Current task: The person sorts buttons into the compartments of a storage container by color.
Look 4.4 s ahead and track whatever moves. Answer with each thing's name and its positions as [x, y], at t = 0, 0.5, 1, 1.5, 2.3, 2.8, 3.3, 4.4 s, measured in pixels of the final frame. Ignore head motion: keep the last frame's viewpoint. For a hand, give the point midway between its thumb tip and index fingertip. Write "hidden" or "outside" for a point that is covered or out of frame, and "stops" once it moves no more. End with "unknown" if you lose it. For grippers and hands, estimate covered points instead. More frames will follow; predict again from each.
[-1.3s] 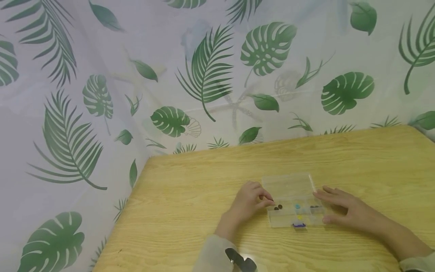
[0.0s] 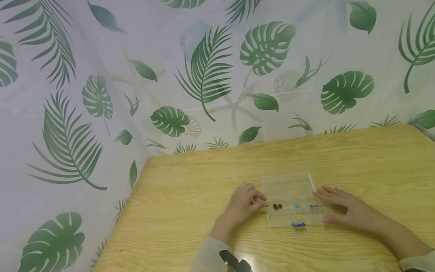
white button: hidden hidden hidden [242, 204] [241, 204] [241, 201] [243, 200] [271, 201]
left hand: [269, 197] [257, 198] [248, 198] [247, 198] [246, 198] [246, 196] [249, 195] [272, 196]

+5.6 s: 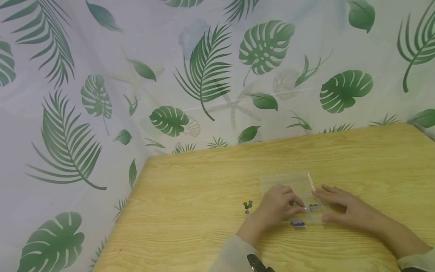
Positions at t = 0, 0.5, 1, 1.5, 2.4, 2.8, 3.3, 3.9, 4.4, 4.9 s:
white button: [304, 209] [316, 209] [316, 212] stops
left hand: [303, 203] [315, 204] [310, 200] [301, 198] [277, 200] [262, 201] [254, 204] [254, 206] stops

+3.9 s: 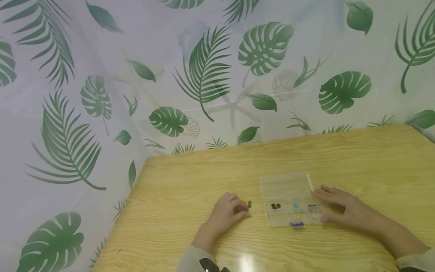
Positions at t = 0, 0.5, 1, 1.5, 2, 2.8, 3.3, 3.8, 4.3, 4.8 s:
gray-purple button: hidden hidden hidden [247, 212] [254, 208] [277, 202] [292, 201] [304, 200] [311, 198] [312, 199]
left hand: [253, 206] [252, 207] [252, 208] [253, 208] [258, 202] [278, 196] [292, 197] [304, 195] [311, 193] [309, 193]

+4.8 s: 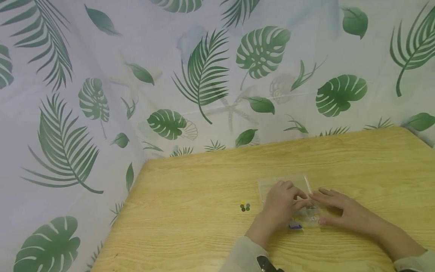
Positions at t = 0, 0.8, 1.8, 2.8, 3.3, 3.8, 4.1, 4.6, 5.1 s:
left hand: [307, 195] [286, 194] [260, 195] [248, 202] [249, 205] [249, 205] [248, 206] [248, 206] [247, 202]

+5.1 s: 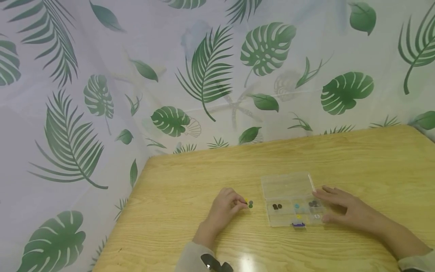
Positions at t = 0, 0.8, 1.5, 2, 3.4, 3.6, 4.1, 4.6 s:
black button: [246, 203] [265, 200] [279, 205] [289, 209] stops
left hand: [250, 200] [268, 197] [280, 198] [278, 197] [253, 195] [250, 197] stops

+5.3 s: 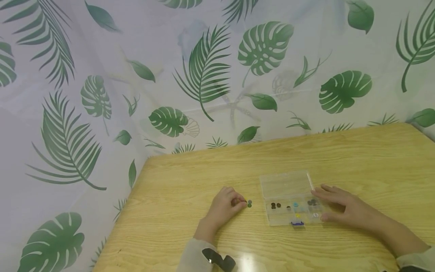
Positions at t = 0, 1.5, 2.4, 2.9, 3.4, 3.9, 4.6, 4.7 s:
dark green button: [245, 202] [271, 209] [277, 218] stops
left hand: [250, 198] [272, 204] [277, 206] [272, 204] [261, 200] [256, 201] stops

